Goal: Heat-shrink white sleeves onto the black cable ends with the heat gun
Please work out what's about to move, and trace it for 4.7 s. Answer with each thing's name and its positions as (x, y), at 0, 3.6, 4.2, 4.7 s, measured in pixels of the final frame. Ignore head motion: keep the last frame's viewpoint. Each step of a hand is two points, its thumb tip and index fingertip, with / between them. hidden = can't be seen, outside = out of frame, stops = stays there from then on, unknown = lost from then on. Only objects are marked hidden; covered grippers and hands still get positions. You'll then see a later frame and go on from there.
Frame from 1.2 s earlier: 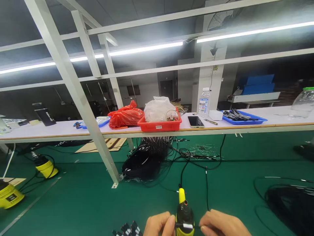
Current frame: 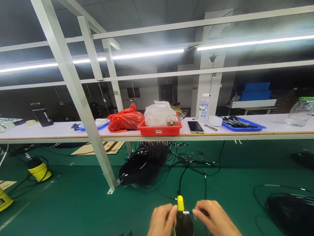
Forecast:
black cable with white sleeve: (190, 212) (193, 193) stops
black cable with white sleeve: hidden outside (197, 232) (190, 213)
left hand: (175, 207)/(175, 222) outside (186, 235)/outside (174, 210)/(175, 222)

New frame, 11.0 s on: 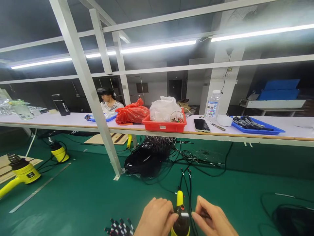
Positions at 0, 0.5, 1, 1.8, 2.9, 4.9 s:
black cable with white sleeve: (188, 215) (187, 207) (187, 206) (186, 205) (186, 206) hidden
left hand: (175, 214)/(172, 221) (173, 205)/(172, 217) (172, 205)/(172, 211) (173, 204)/(173, 208) (173, 200)/(172, 210) outside

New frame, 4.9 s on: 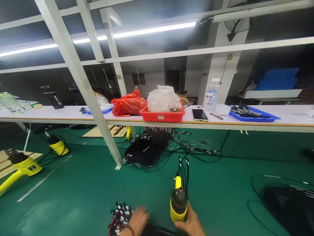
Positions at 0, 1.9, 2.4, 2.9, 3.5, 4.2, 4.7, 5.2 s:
yellow and black heat gun: (179, 202) (163, 203) stops

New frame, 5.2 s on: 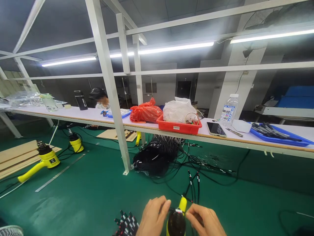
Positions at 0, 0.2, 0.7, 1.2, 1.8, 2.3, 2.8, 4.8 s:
left hand: (167, 201)/(168, 211) (168, 201)/(167, 214) (169, 203)/(168, 212) (169, 201)/(168, 208) (170, 201)/(170, 207) (170, 200)/(170, 208) (169, 199)/(166, 222) outside
right hand: (185, 211)/(189, 224) (186, 211)/(189, 225) (186, 211)/(189, 225) (186, 209)/(190, 225) (184, 210)/(189, 221) (183, 208)/(189, 223) (186, 211)/(192, 234) outside/(176, 219)

